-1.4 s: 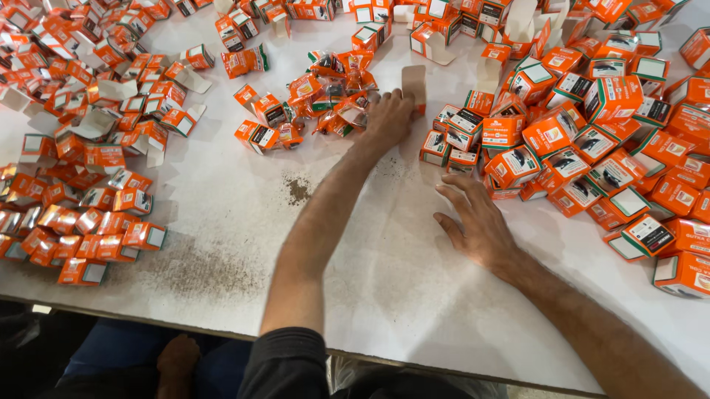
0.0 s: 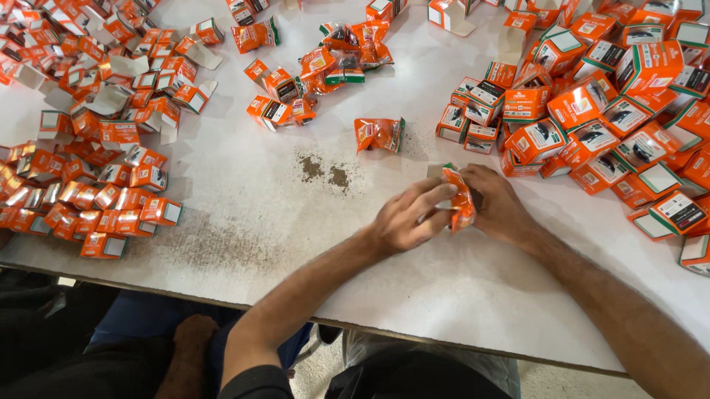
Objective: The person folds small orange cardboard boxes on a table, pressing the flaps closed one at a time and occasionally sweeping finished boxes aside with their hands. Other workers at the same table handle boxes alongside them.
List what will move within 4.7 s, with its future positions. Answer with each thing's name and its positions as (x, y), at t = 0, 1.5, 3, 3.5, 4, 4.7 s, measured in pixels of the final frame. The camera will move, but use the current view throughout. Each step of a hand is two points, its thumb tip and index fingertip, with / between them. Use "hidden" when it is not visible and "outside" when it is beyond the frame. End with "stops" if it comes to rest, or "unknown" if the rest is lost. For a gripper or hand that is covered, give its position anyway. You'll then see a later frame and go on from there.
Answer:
orange plastic pouch: (459, 199) (434, 181) hidden hidden hidden hidden
left hand: (439, 207)/(442, 209) (424, 180)/(443, 169) (440, 191)/(438, 184) (440, 200)/(443, 187) (496, 132)/(496, 65) (136, 107)/(106, 96)
right hand: (450, 214)/(449, 181) (444, 214)/(446, 171) (449, 200)/(455, 176) (452, 203)/(449, 185) (463, 194)/(487, 156) (469, 216)/(475, 191)

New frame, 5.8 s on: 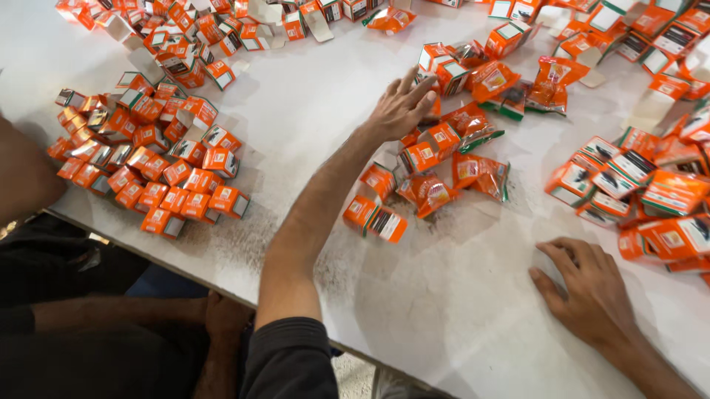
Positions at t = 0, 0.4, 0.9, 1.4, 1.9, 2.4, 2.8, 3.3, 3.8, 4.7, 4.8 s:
small orange cardboard box: (375, 219) (362, 252) (507, 262) (508, 247) (506, 242) (516, 249) (499, 245) (496, 247) (499, 253) (657, 195) outside
orange plastic pouch: (428, 194) (428, 194) (428, 194) (454, 222) (520, 266) (521, 250) (502, 248) hidden hidden hidden hidden
bunch of open orange boxes: (430, 111) (418, 122) (418, 122) (418, 122) (418, 122) (418, 122) (418, 122) (418, 122) (418, 122) hidden hidden
left hand: (438, 97)/(448, 73) (362, 279)/(372, 225) (501, 257)/(518, 219) (436, 225)/(461, 207) (501, 268)/(516, 240) (514, 249)/(517, 234) (506, 241)/(511, 227) (502, 240)/(504, 240) (504, 281)/(519, 257) (470, 272)/(484, 256) (450, 256)/(440, 225)
right hand: (535, 273)/(542, 246) (520, 263)/(527, 233) (489, 285)/(495, 242) (508, 275)/(524, 232) (514, 273)/(527, 234) (506, 275)/(528, 237) (509, 280)/(524, 240) (506, 278)/(518, 248) (509, 275)/(533, 250) (634, 231)/(674, 221) (644, 227)/(709, 204)

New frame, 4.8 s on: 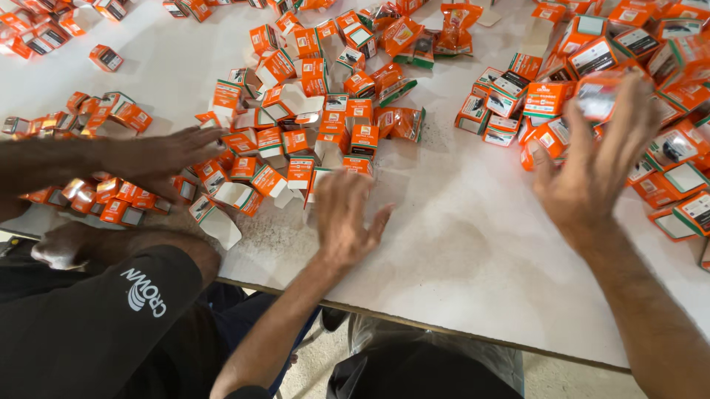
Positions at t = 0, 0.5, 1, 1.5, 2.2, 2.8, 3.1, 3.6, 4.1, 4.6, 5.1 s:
orange plastic pouch: (402, 123) (402, 123) (434, 124) (466, 193) hidden hidden hidden hidden hidden hidden hidden
small orange cardboard box: (356, 170) (458, 198) (455, 191) (460, 189) (453, 194) (455, 201) (455, 199) (456, 193) (543, 107) stops
small orange cardboard box: hidden hidden (347, 183) (347, 183) (347, 183) (347, 183) (347, 183) (347, 183) (400, 189) (449, 193) (456, 197)
orange plastic pouch: (394, 84) (394, 84) (394, 84) (394, 84) (394, 84) (394, 84) (394, 84) (394, 84) (394, 84) (398, 79) (437, 171)
left hand: (388, 204)/(371, 177) (429, 187)/(452, 168) (425, 140)/(428, 122) (458, 216)/(462, 190) (449, 188)/(445, 185) (451, 220)/(456, 198) (449, 218)/(452, 197) (434, 230)/(444, 211) (396, 190)/(398, 174) (415, 90)/(411, 58) (430, 186)/(422, 164)
right hand: (538, 141)/(575, 106) (449, 214)/(460, 175) (453, 221)/(464, 188) (460, 223)/(462, 193) (453, 222)/(461, 192) (454, 220)/(473, 195) (452, 220)/(472, 192) (464, 213)/(463, 203) (426, 235)/(439, 180) (441, 214)/(456, 175) (449, 222)/(459, 187)

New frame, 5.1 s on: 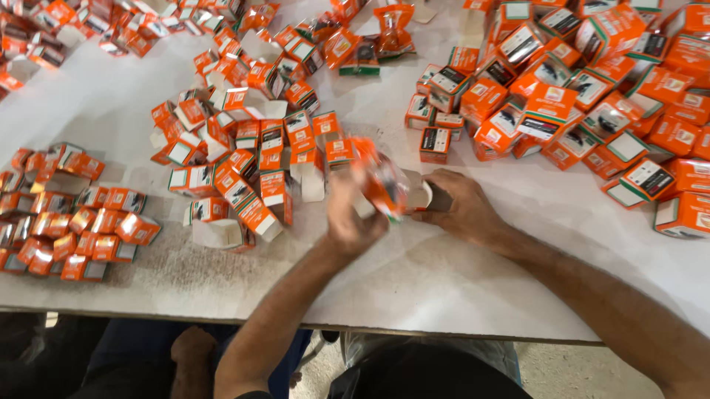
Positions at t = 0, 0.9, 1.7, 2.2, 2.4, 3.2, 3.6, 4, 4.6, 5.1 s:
small orange cardboard box: (417, 195) (408, 184) (410, 189) (411, 194) (407, 195) (416, 184) (486, 61) stops
orange plastic pouch: (379, 180) (404, 186) (407, 195) hidden hidden hidden hidden hidden hidden hidden
small orange cardboard box: (339, 153) (339, 153) (339, 153) (339, 153) (339, 153) (339, 153) (384, 163) (391, 199) (394, 201) (414, 199)
orange plastic pouch: (361, 58) (361, 58) (361, 58) (361, 58) (361, 58) (361, 58) (361, 58) (361, 58) (375, 67) (402, 200)
orange plastic pouch: (394, 30) (394, 30) (394, 30) (394, 30) (394, 30) (394, 30) (394, 30) (394, 30) (402, 60) (400, 61)
small orange cardboard box: hidden (326, 126) (326, 126) (326, 126) (326, 126) (326, 126) (364, 132) (365, 99) (347, 123) (347, 123)
left hand: (388, 190)/(372, 171) (416, 179)/(403, 169) (410, 182)/(407, 175) (396, 189)/(408, 172) (406, 214)/(407, 188) (400, 213)/(402, 189) (396, 179)/(392, 145) (356, 77)/(351, 76) (385, 76)/(376, 54) (392, 198)/(389, 207)
right hand: (417, 219)/(421, 183) (418, 211)/(430, 165) (425, 213)/(421, 185) (425, 213)/(423, 187) (422, 212)/(427, 178) (423, 194)/(418, 158) (410, 194)/(415, 159) (399, 219)/(403, 177) (402, 224)/(401, 185) (412, 211)/(413, 188)

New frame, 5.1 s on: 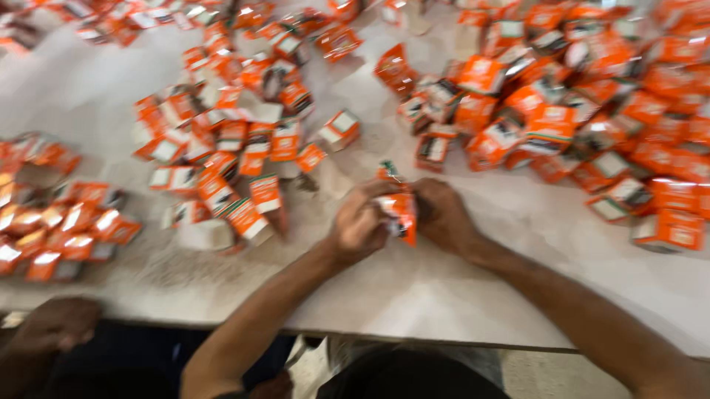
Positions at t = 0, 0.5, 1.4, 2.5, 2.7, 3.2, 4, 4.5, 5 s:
small orange cardboard box: (406, 206) (394, 193) (391, 193) (396, 208) (393, 199) (506, 104) hidden hidden hidden
pile of closed orange boxes: (560, 111) (560, 111) (560, 111) (560, 111) (560, 111) (585, 119) (608, 138) (601, 145) (623, 162)
left hand: (384, 204)/(382, 213) (407, 214)/(400, 189) (390, 194)/(393, 185) (397, 222)/(392, 210) (392, 223)/(392, 206) (428, 68)/(431, 56) (488, 136)/(477, 110) (512, 44)/(507, 30) (491, 94)/(499, 84)
right hand: (402, 217)/(404, 195) (402, 222)/(402, 185) (409, 219)/(398, 186) (405, 222)/(402, 198) (405, 220)/(400, 201) (431, 191)/(439, 151) (565, 265)/(587, 225) outside outside

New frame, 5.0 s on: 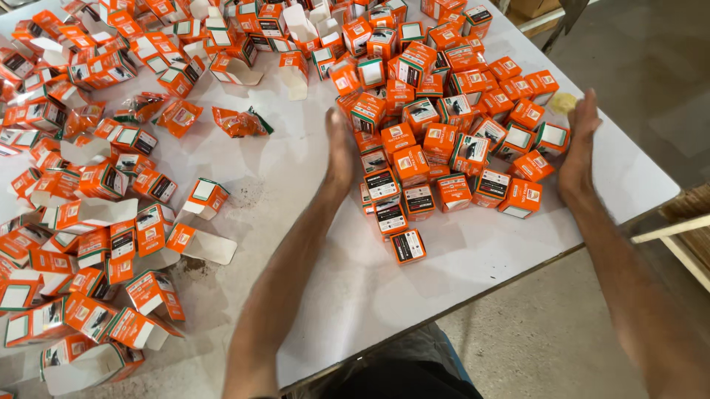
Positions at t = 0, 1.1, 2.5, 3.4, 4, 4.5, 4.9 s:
orange plastic pouch: (242, 122) (242, 122) (242, 122) (242, 122) (212, 157) (314, 210) (314, 202)
small orange cardboard box: hidden hidden hidden (320, 187) (307, 201) stops
small orange cardboard box: (206, 198) (206, 198) (206, 198) (206, 198) (242, 234) (238, 234) (250, 219)
pile of closed orange boxes: (449, 133) (451, 120) (409, 126) stops
left hand: (333, 116)/(342, 103) (494, 240)/(456, 189) (314, 88)/(321, 36) (275, 178)/(278, 169) (218, 181)/(201, 140) (311, 224)/(300, 202) (312, 203)/(300, 190)
right hand: (600, 124)/(594, 92) (538, 187)/(563, 149) (309, 235)/(297, 197) (319, 211)/(319, 172) (318, 223)/(310, 189) (325, 227)/(310, 195) (323, 226)/(313, 192)

